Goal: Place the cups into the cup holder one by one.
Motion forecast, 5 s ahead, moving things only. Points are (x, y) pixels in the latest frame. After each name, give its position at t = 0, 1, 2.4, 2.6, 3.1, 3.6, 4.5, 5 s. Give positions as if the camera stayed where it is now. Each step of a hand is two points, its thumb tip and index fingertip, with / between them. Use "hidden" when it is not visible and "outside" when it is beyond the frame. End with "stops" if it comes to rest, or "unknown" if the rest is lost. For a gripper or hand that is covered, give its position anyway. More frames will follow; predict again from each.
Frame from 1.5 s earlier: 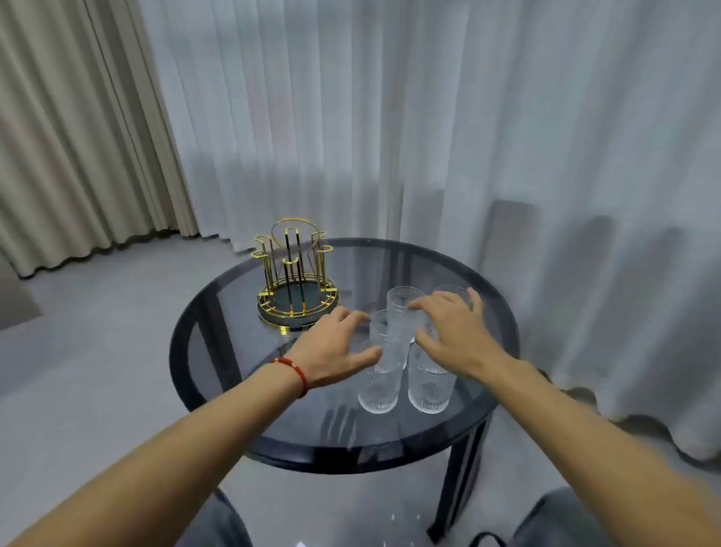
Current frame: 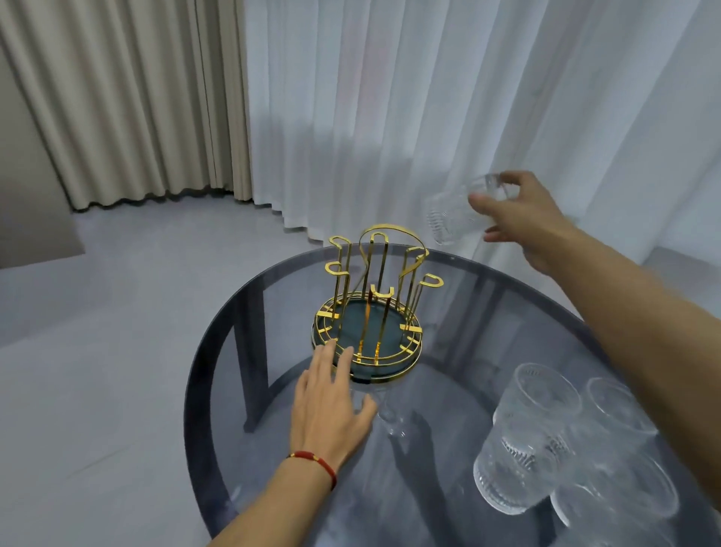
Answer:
clear ribbed glass cup: (464, 211) (374, 259) (380, 263) stops
clear ribbed glass cup: hidden hidden outside outside (585, 463) (478, 288) (333, 233) (335, 265)
left hand: (370, 391)/(351, 346) (362, 384)/(350, 344) outside/(658, 515) outside/(644, 493) (567, 479)/(531, 405) (370, 368)/(358, 342) (375, 392)/(369, 346) (370, 396)/(368, 346)
right hand: (469, 198)/(495, 177) (383, 261)/(366, 233) (681, 541)/outside outside (667, 487)/(617, 410) (508, 264)/(511, 240) (320, 212)/(345, 194) (327, 260)/(338, 223)

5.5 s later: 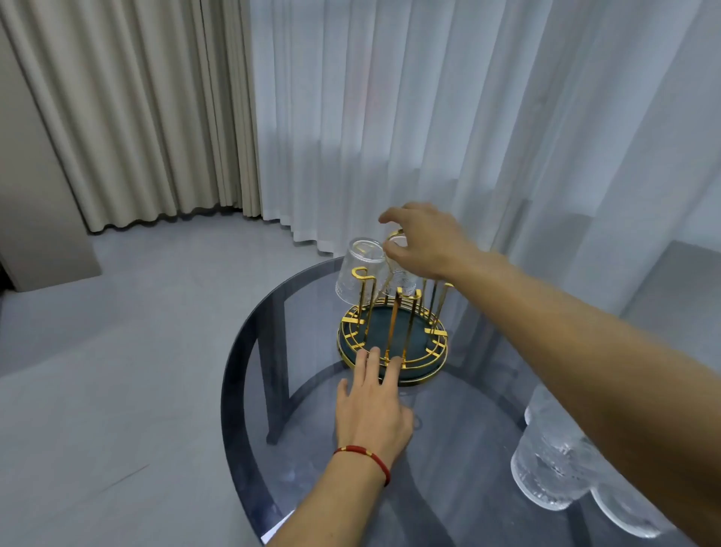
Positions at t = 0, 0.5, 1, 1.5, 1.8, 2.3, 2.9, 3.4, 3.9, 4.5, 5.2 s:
clear ribbed glass cup: (552, 465) (552, 465) (555, 456) (505, 399) (498, 397) (550, 286) (455, 248) (437, 278) (446, 282) stops
clear ribbed glass cup: (631, 502) (631, 502) (631, 502) (631, 502) (631, 502) (631, 502) (631, 502) (631, 502) (631, 502) (631, 502) (595, 455)
left hand: (403, 404)/(397, 351) (556, 470)/(538, 391) (601, 481)/(558, 385) (499, 392)/(503, 376) (487, 374)/(481, 366) (416, 401)/(406, 354) (419, 399)/(407, 352) (415, 401)/(405, 354) (421, 404)/(406, 353) (582, 471)/(578, 448) (670, 477)/(589, 398)
right hand: (384, 241)/(382, 216) (614, 383)/(597, 373) (622, 428)/(605, 411) (550, 408)/(540, 352) (536, 398)/(527, 374) (563, 277)/(592, 243) (454, 244)/(455, 210) (437, 282)/(431, 242) (478, 279)/(473, 257) (720, 452)/outside (572, 502)/(608, 419)

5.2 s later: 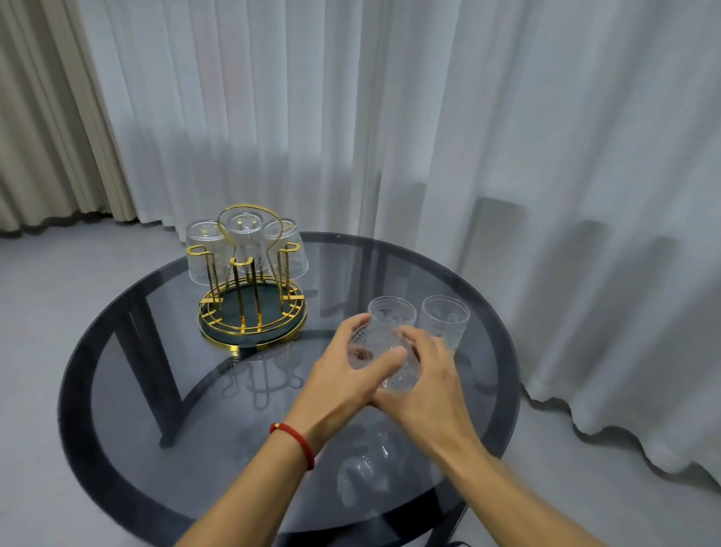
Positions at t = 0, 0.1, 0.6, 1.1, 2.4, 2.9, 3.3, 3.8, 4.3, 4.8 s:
clear ribbed glass cup: (383, 355) (376, 355) (328, 322) (273, 228) (207, 275) (213, 275) stops
clear ribbed glass cup: (444, 323) (444, 323) (444, 323) (444, 323) (444, 323) (444, 323) (444, 323) (472, 314) (354, 332) (333, 268)
left hand: (406, 351)/(376, 315) (393, 343)/(369, 317) (288, 291)/(310, 296) (291, 364)/(271, 323) (271, 359)/(270, 337) (306, 348)/(316, 336) (315, 362)/(343, 353) (333, 365)/(360, 345) (345, 317)/(332, 308) (302, 342)/(287, 313)
right hand: (361, 391)/(394, 328) (350, 394)/(374, 324) (363, 301)/(345, 310) (279, 199)/(316, 185) (195, 266)/(223, 235) (351, 308)/(348, 293) (438, 344)/(488, 302) (452, 311)/(492, 302) (348, 356)/(362, 297) (332, 262)/(360, 229)

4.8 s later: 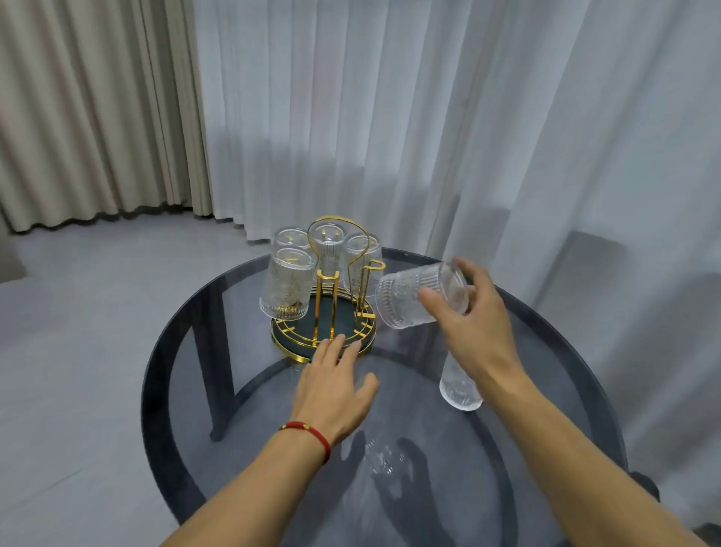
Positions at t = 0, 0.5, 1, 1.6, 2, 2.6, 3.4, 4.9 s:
clear ribbed glass cup: (421, 295) (378, 266) (367, 290) stops
clear ribbed glass cup: (461, 382) (461, 382) (461, 382) (461, 382) (472, 370) (395, 366) (328, 273) (327, 299)
left hand: (371, 367)/(356, 333) (361, 373)/(349, 355) (362, 372)/(348, 360) (374, 380)/(366, 360) (411, 382)/(407, 359) (385, 336)/(383, 336) (344, 386)/(335, 342) (371, 388)/(364, 344)
right hand: (422, 288)/(452, 256) (369, 255)/(400, 224) (350, 281)/(381, 250) (432, 331)/(447, 298) (449, 386)/(480, 354) (415, 371)/(414, 330) (317, 266)/(338, 227) (365, 294)/(360, 267)

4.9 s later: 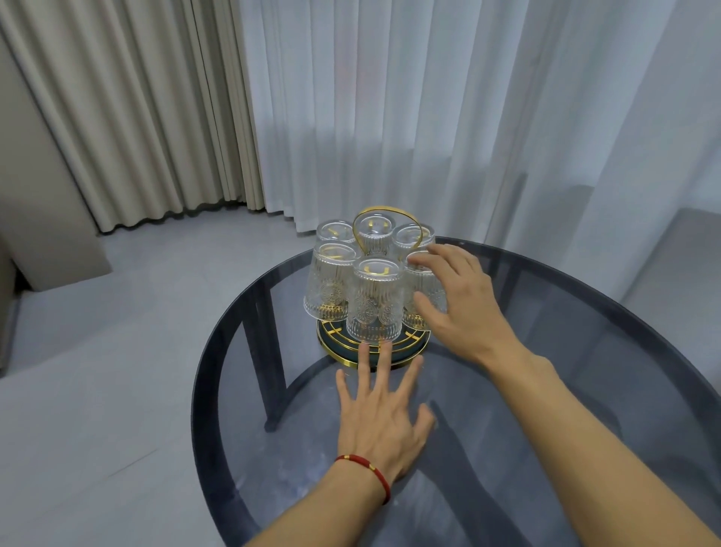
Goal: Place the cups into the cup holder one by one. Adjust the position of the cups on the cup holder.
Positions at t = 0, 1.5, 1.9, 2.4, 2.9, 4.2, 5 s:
right hand: (419, 294)/(412, 264) (434, 275)/(432, 250) (445, 214)/(446, 200) (440, 182)/(409, 231) (442, 181)/(415, 218) (400, 166)/(375, 206) (375, 166)/(371, 224)

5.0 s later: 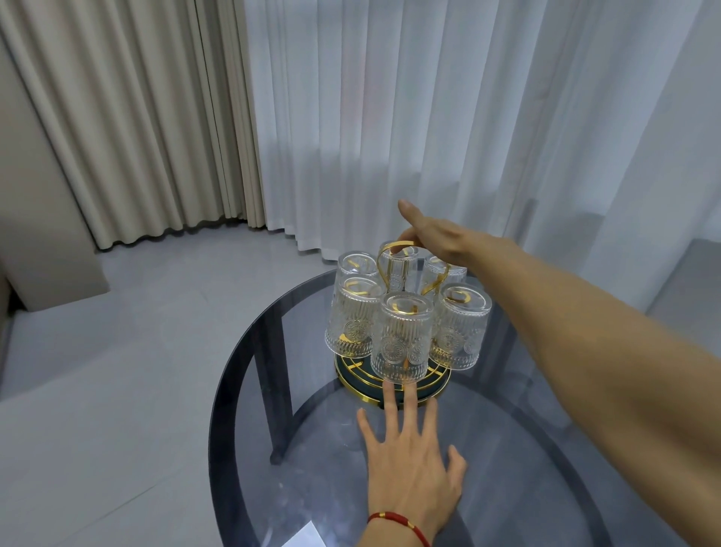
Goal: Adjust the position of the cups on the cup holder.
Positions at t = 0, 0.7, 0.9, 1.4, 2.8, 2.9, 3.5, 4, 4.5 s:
clear ribbed glass cup: (401, 268) (399, 268) (399, 268) (387, 266) stops
right hand: (400, 200)/(392, 255) (395, 204)/(393, 247) (396, 205)/(390, 249) (402, 194)/(389, 233) (338, 221)/(349, 257) (343, 223)/(349, 257) (342, 314)/(378, 285) (335, 311)/(363, 283) (346, 320)/(366, 267)

